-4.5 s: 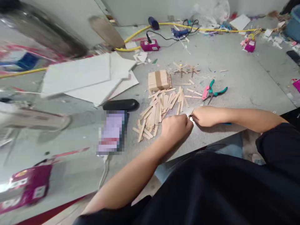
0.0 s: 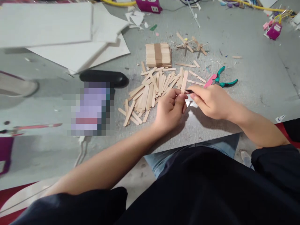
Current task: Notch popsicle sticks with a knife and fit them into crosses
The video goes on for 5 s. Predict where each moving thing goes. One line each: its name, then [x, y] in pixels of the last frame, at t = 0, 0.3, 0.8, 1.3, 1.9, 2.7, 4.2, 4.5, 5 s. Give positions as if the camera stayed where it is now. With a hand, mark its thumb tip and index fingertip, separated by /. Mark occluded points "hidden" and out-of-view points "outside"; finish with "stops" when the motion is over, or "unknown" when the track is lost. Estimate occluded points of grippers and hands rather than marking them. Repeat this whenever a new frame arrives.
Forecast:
blue and black utility knife: [190, 92] [190, 99] [191, 100] [191, 102] [190, 102] [191, 103] [204, 115] [207, 117] [209, 120]
wooden popsicle stick: [184, 86] [184, 89] [186, 89] [186, 92] [185, 95] [185, 95] [185, 92] [186, 92] [186, 95]
left hand: [189, 94]/[184, 102] [184, 98]/[183, 104] [183, 101]/[185, 105] [183, 103]/[183, 111] [183, 106]/[176, 113] [182, 105]/[174, 111] [179, 102]/[179, 113] [180, 102]/[184, 111] [182, 106]/[185, 114]
right hand: [192, 96]/[188, 97] [194, 101]/[186, 97] [195, 100]/[188, 98] [197, 103]/[190, 101] [193, 104]/[191, 105] [192, 106]/[189, 103] [187, 105]/[188, 111] [186, 105]/[191, 110] [187, 108]/[189, 112]

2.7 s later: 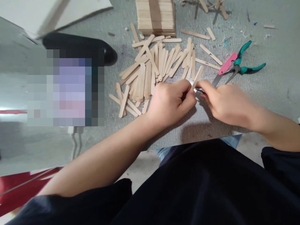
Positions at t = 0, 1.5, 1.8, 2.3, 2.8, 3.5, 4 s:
blue and black utility knife: [202, 92] [222, 114] [225, 116] [225, 118] [227, 113] [228, 110] [232, 83]
wooden popsicle stick: [196, 81] [198, 78] [198, 78] [197, 81] [196, 77] [199, 79] [203, 92]
left hand: [191, 95]/[181, 102] [189, 92]/[188, 105] [190, 92]/[194, 103] [191, 96]/[194, 106] [194, 92]/[195, 107] [198, 93]/[195, 104] [194, 96]/[195, 105]
right hand: [203, 96]/[199, 91] [199, 97]/[201, 106] [197, 97]/[204, 104] [197, 99]/[201, 106] [196, 95]/[202, 105] [196, 88]/[203, 98] [216, 76]/[220, 76]

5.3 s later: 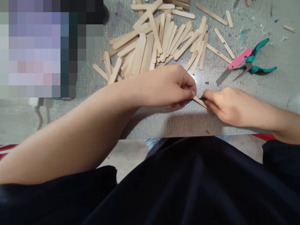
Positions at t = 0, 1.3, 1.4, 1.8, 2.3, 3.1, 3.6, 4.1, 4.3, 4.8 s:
wooden popsicle stick: [199, 101] [198, 101] [198, 101] [198, 101] [198, 103] [198, 102] [199, 105] [199, 109] [199, 109] [202, 105]
left hand: [188, 101]/[181, 106] [190, 100]/[183, 107] [190, 100]/[183, 107] [190, 102]/[182, 107] [192, 103]/[179, 105] [192, 98]/[186, 105] [191, 100]/[181, 106] [192, 109]/[179, 113] [191, 111]/[178, 111] [197, 103]/[184, 109]

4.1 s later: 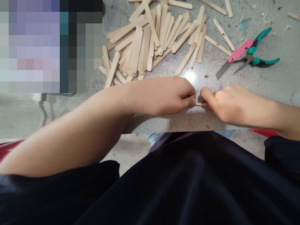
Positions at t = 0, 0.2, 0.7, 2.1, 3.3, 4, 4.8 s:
blue and black utility knife: [202, 100] [202, 100] [206, 100] [201, 104] [202, 106] [206, 91] [202, 90]
wooden popsicle stick: [198, 104] [199, 103] [202, 100] [199, 102] [199, 102] [199, 90] [198, 91]
left hand: [191, 104]/[178, 108] [191, 106]/[178, 106] [196, 97]/[183, 103] [192, 97]/[186, 108] [192, 97]/[187, 109] [191, 87]/[184, 98] [191, 89]/[190, 100]
right hand: [207, 103]/[205, 101] [208, 103]/[205, 101] [210, 102]/[208, 100] [215, 102]/[202, 98] [215, 101]/[205, 102] [219, 91]/[207, 85] [210, 88]/[204, 84]

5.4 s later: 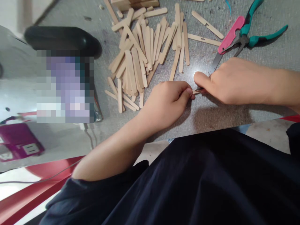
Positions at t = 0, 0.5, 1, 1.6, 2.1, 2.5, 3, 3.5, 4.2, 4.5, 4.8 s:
blue and black utility knife: [200, 89] [200, 89] [200, 89] [200, 89] [202, 93] [202, 93] [203, 93] [206, 94] [207, 94] [210, 91] [207, 87]
right hand: [209, 85]/[200, 83] [208, 86]/[204, 84] [209, 86]/[202, 82] [210, 85]/[200, 82] [215, 87]/[204, 86] [215, 87]/[206, 87] [221, 87]/[207, 88] [226, 89]/[209, 88] [225, 90]/[213, 90] [221, 89]/[214, 87] [208, 89]/[209, 91]

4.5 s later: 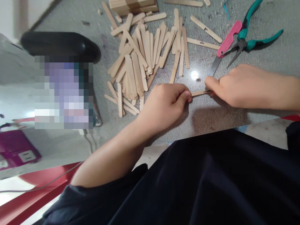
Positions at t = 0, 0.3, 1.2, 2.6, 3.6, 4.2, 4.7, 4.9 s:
blue and black utility knife: [210, 92] [207, 89] [201, 90] [237, 97] [227, 91] [223, 83] [222, 82] [223, 90]
wooden popsicle stick: [198, 94] [197, 89] [197, 92] [198, 93] [190, 86] [194, 74] [190, 79] [189, 79]
left hand: [186, 93]/[188, 105] [187, 91]/[187, 103] [193, 96]/[191, 102] [192, 96]/[185, 106] [194, 89]/[193, 97] [187, 85]/[197, 89] [202, 94]/[201, 98] [206, 90]/[201, 98]
right hand: [220, 91]/[214, 88] [208, 91]/[209, 93] [205, 94]/[203, 95] [207, 94]/[208, 99] [200, 86]/[206, 95] [201, 78]/[196, 88] [199, 84]/[194, 91] [196, 85]/[202, 95]

